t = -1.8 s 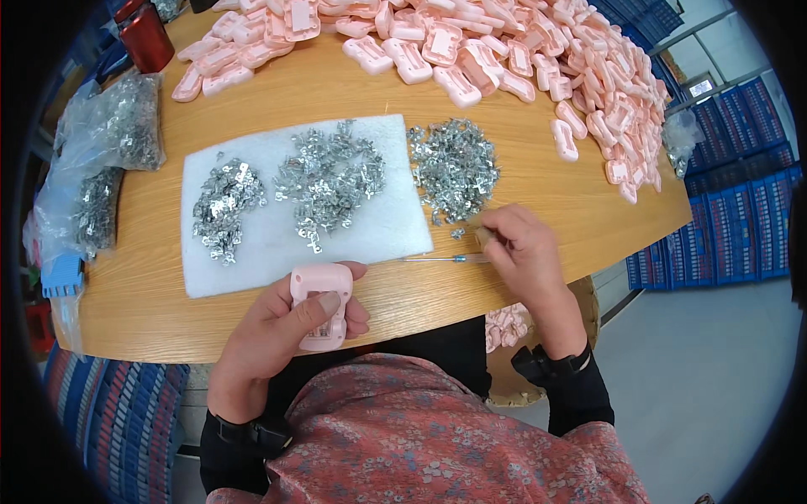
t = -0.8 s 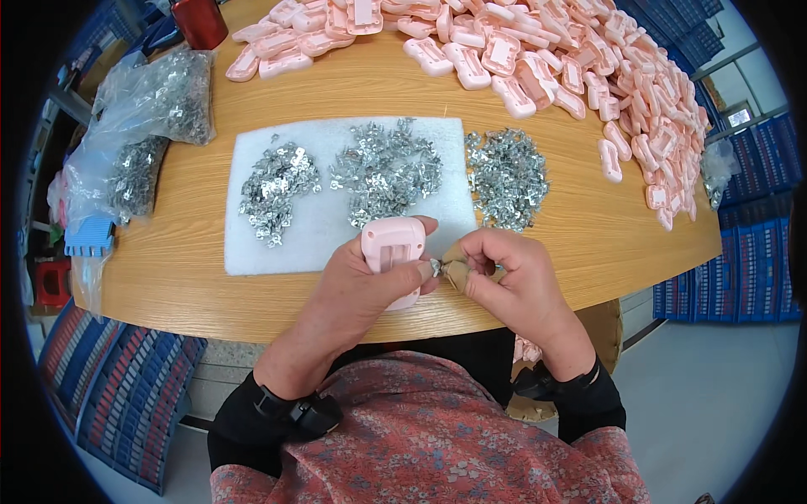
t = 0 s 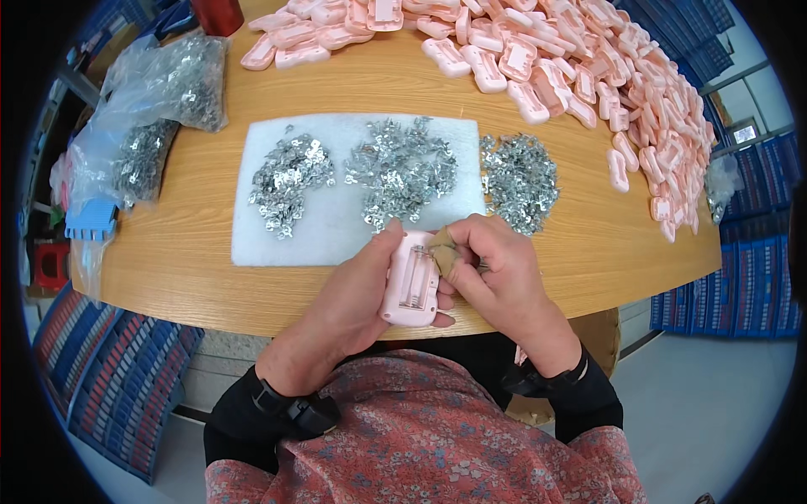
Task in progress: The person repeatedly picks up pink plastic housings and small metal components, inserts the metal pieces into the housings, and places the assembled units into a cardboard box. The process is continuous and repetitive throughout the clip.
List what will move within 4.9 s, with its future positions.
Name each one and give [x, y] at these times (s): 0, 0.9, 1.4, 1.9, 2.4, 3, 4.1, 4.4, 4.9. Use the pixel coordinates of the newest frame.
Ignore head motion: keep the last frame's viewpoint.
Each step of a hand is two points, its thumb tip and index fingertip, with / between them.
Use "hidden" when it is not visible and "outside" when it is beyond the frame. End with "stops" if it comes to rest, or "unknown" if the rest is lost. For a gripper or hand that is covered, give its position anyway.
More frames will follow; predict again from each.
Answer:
pink plastic housing: [412, 278] [416, 279] [422, 291] [424, 297] [379, 283] [370, 280] [384, 273] [379, 282] [476, 324]
left hand: [394, 220]/[442, 249] [398, 226]/[447, 250] [408, 231]/[454, 251] [409, 277]/[430, 243] [389, 252]/[424, 253] [384, 240]/[428, 243] [400, 226]/[434, 225] [389, 242]/[446, 227] [462, 304]/[485, 293]
right hand: [449, 263]/[448, 246] [450, 291]/[446, 258] [448, 263]/[435, 247] [446, 266]/[434, 254] [429, 274]/[425, 242] [433, 281]/[421, 253] [429, 311]/[412, 284] [472, 284]/[474, 252] [516, 312]/[505, 295]

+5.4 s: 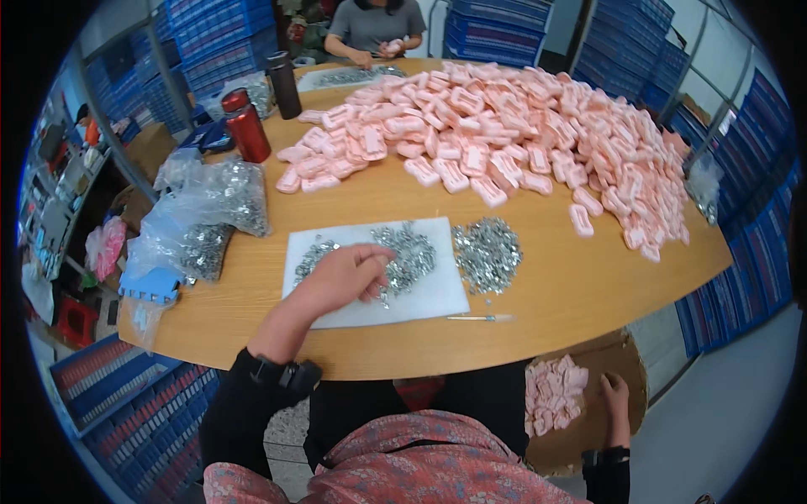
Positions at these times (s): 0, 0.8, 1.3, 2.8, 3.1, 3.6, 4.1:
pink plastic housing: [347, 165] [329, 175] [405, 258] [402, 307] [406, 312] [423, 307] [414, 309]
small metal contact: hidden hidden hidden hidden [490, 287] [453, 311] [444, 316]
left hand: [380, 261]/[389, 258] [323, 189]/[320, 151] [385, 289]/[389, 215] [389, 293]/[407, 274] [404, 301]/[418, 278] [444, 311]/[436, 278] [435, 311]/[431, 282]
right hand: [604, 376]/[604, 373] [603, 330]/[605, 318] [471, 303]/[474, 271] [494, 318]/[493, 300] [501, 294]/[498, 286] [468, 319]/[468, 304] [459, 324]/[458, 317]

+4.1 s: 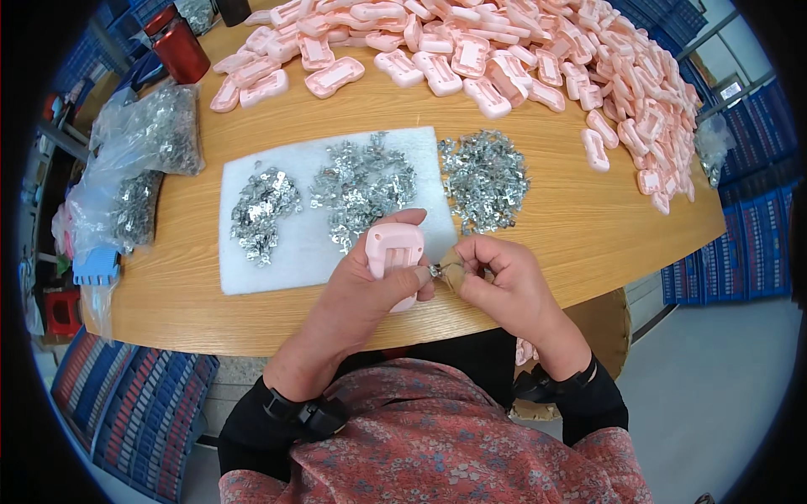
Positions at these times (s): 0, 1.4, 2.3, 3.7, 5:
pink plastic housing: [395, 265] [414, 289] [417, 299] [423, 302] [380, 265]
small metal contact: [435, 270] [417, 264] [422, 269] [433, 277] hidden
left hand: [424, 267]/[419, 220] [394, 242]/[438, 248] [408, 250]/[443, 281] [406, 260]/[428, 246] [391, 254]/[399, 231]
right hand: [455, 282]/[454, 272] [449, 301]/[437, 270] [435, 281]/[441, 269] [440, 268]/[430, 254] [407, 321]/[398, 286]

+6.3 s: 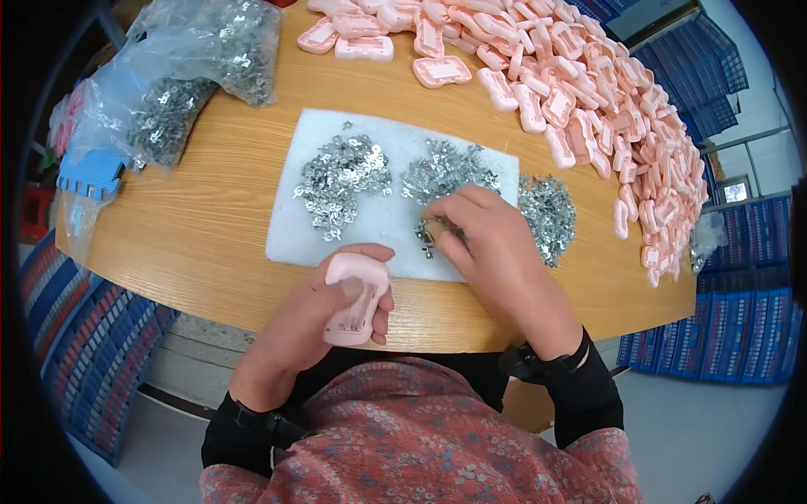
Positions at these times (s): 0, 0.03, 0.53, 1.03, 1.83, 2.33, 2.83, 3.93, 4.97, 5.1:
pink plastic housing: [354, 299] [356, 301] [361, 310] [355, 300] [402, 295] [404, 291] [404, 286] [434, 311] [388, 310] [388, 308]
small metal contact: hidden hidden [391, 211] [399, 231] [415, 268] [420, 265] [418, 262] hidden hidden hidden
left hand: [361, 283]/[388, 255] [363, 287]/[390, 260] [377, 303]/[402, 274] [337, 254]/[392, 254] [379, 245]/[430, 246] [387, 242]/[431, 245] [390, 239]/[431, 244] [434, 297]/[439, 257] [416, 285]/[433, 282] [419, 281]/[432, 281]
right hand: [446, 237]/[439, 220] [439, 233]/[431, 216] [413, 211]/[407, 199] [411, 214]/[410, 202] [437, 285]/[440, 268] [441, 285]/[446, 267] [444, 297]/[441, 275] [454, 283]/[442, 273] [436, 286]/[431, 269] [440, 286]/[434, 268]

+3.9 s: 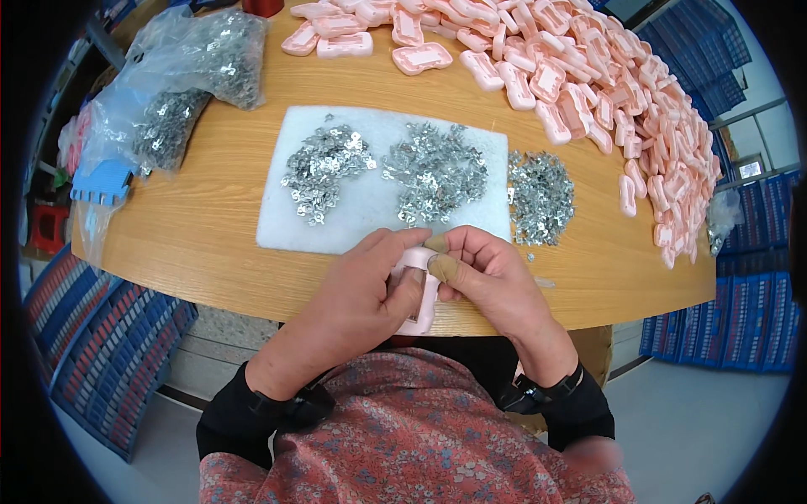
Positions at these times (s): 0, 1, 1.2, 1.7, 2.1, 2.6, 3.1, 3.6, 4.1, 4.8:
pink plastic housing: [416, 291] [365, 289] [368, 288] [330, 316] [313, 304] [293, 283] [304, 264] stops
left hand: [415, 276]/[421, 236] [391, 262]/[413, 260] [396, 259]/[414, 260] [324, 288]/[354, 245] [295, 278]/[317, 239] [291, 267]/[320, 231] [264, 221]/[327, 212] [266, 221]/[332, 218] stops
right hand: [434, 261]/[424, 253] [415, 264]/[410, 247] [419, 264]/[413, 246] [397, 237]/[390, 221] [353, 208]/[355, 196] [385, 214]/[379, 199] [412, 167]/[408, 153] [412, 174]/[409, 160] [415, 193]/[411, 180] [491, 228]/[489, 213]

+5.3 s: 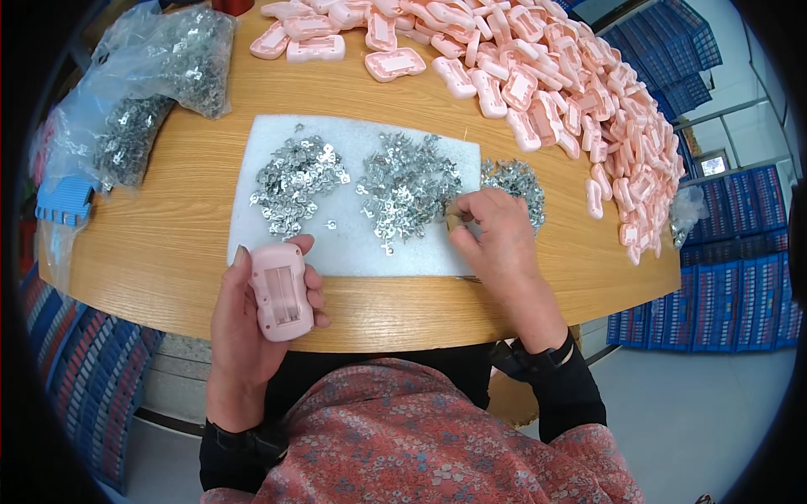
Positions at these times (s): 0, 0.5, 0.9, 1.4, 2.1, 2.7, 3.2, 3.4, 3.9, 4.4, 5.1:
pink plastic housing: [280, 291] [281, 292] [373, 260] [389, 249] [394, 293] [399, 293] [398, 292] [400, 296] [410, 303] [370, 282] [372, 300]
small metal contact: hidden [437, 222] [434, 253] [430, 264] [412, 266] [412, 266] [412, 267] [416, 273] hidden hidden hidden
left hand: [236, 245]/[305, 240] [247, 246]/[306, 239] [408, 256]/[403, 220] [428, 275]/[425, 225] [373, 234]/[426, 266] [387, 237]/[427, 271] [381, 233]/[426, 259] [385, 241]/[431, 260] [401, 284]/[411, 252] [369, 252]/[403, 249] [381, 271]/[412, 277]
right hand: [458, 227]/[458, 213] [450, 233]/[453, 222] [450, 274]/[454, 257] [445, 273]/[441, 263] [432, 284]/[438, 266] [436, 280]/[433, 261] [436, 292]/[430, 266] [430, 274]/[423, 248] [427, 268]/[418, 264] [433, 268]/[425, 241] [419, 277]/[414, 262]

